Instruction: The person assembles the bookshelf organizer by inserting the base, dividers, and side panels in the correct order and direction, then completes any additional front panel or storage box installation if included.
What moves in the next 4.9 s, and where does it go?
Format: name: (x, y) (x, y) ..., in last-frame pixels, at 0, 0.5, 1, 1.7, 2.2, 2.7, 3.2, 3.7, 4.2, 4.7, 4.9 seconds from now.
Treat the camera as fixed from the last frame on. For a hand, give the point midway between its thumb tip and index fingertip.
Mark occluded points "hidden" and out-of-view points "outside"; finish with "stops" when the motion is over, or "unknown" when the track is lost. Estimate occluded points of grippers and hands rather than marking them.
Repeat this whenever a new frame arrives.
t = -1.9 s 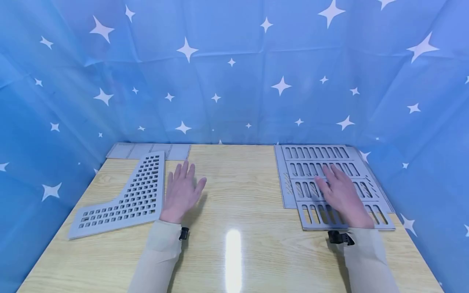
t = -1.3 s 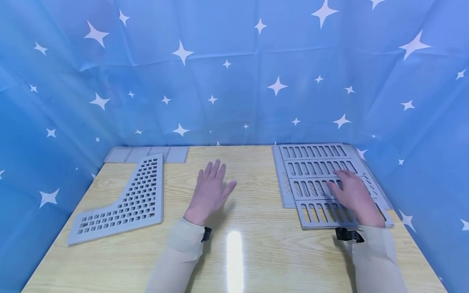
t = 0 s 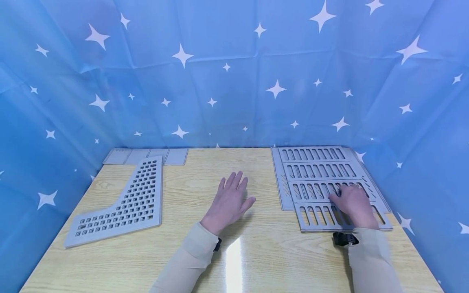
gray slotted base plate: (328, 185) (328, 185) (319, 185) (304, 186) (289, 190) (267, 192) (248, 192) (243, 195) stops
right hand: (343, 195) (341, 198) (334, 196) (320, 195) (307, 200) (286, 205) (266, 203) (261, 206) (282, 199) (282, 203) (280, 203)

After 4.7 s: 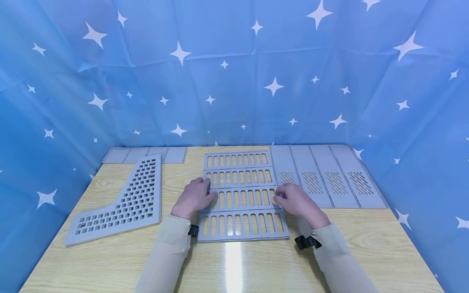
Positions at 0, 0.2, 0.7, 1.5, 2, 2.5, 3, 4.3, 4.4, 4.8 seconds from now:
gray slotted base plate: (240, 191) (240, 191) (241, 192) (240, 192) (240, 189) (240, 189) (249, 194) stops
gray L-shaped perforated divider: (133, 206) (133, 206) (133, 206) (133, 206) (133, 206) (133, 206) (133, 206) (135, 205) (134, 204) (141, 194)
left hand: (218, 185) (219, 187) (219, 191) (204, 182) (192, 183) (170, 187) (153, 185) (146, 182) (146, 180) (150, 165)
right hand: (281, 200) (279, 200) (279, 197) (277, 197) (277, 187) (277, 188) (286, 189) (290, 185) (290, 184) (292, 189)

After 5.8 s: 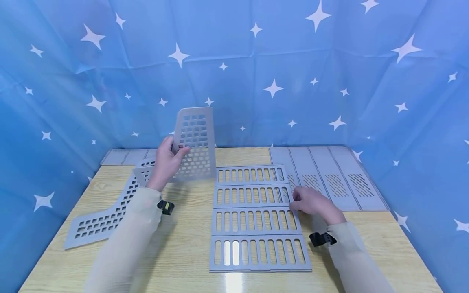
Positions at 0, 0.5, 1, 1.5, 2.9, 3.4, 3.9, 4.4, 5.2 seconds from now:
gray L-shaped perforated divider: (187, 158) (191, 152) (192, 152) (194, 151) (197, 152) (199, 149) (201, 149) (216, 149) (235, 151)
left hand: (192, 146) (196, 139) (198, 139) (203, 141) (165, 146) (170, 149) (175, 149) (184, 151) (203, 152)
right hand: (298, 205) (293, 188) (291, 186) (292, 185) (292, 177) (291, 178) (291, 182) stops

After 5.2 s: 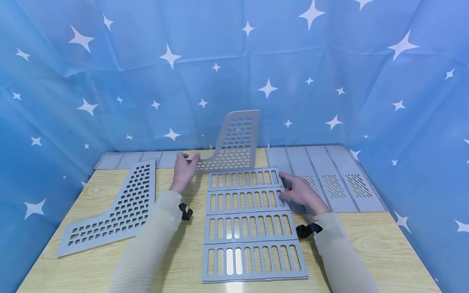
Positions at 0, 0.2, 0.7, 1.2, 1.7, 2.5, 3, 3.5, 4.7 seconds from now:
gray slotted base plate: (248, 217) (248, 217) (248, 217) (248, 216) (248, 204) stops
gray L-shaped perforated divider: (231, 152) (236, 152) (246, 150) (256, 150) (257, 139) stops
gray L-shaped perforated divider: (128, 214) (128, 214) (128, 214) (128, 214) (128, 214) (128, 214) (128, 214) (125, 213) (156, 183)
left hand: (198, 154) (203, 154) (214, 152) (223, 152) (226, 144) (177, 165) (151, 185) (137, 191) (172, 162)
right hand: (285, 183) (285, 183) (285, 184) (285, 184) (285, 176) (290, 182) (289, 193) (289, 199) (288, 200)

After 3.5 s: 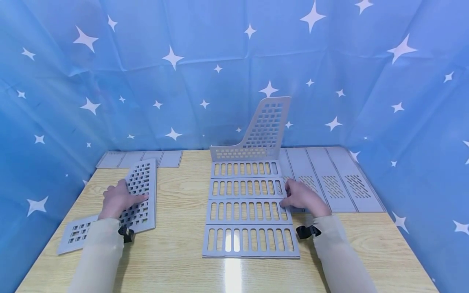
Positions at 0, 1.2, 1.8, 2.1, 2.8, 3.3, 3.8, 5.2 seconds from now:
gray L-shaped perforated divider: (128, 211) (161, 180) (181, 172) (180, 170) (183, 167) (185, 165) (190, 165) (193, 163)
left hand: (139, 190) (174, 161) (190, 155) (189, 153) (192, 152) (191, 160) (198, 162) (158, 165)

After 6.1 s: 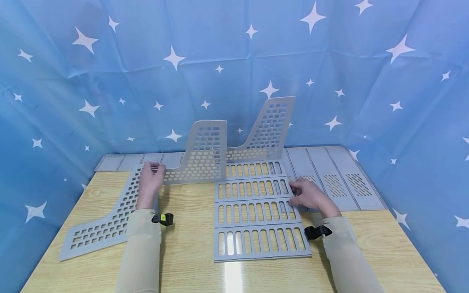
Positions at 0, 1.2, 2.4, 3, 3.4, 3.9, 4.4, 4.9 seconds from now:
gray slotted base plate: (256, 205) (250, 206) (251, 205) (250, 205) (250, 203) (251, 197) stops
gray L-shaped perforated divider: (262, 141) (254, 136) (254, 135) (252, 137) (253, 136) (256, 132) stops
gray L-shaped perforated divider: (199, 163) (250, 161) (251, 160) (258, 157) (260, 156) stops
left hand: (165, 164) (210, 165) (207, 170) (215, 172) (218, 171) (221, 167) (207, 165) (159, 174)

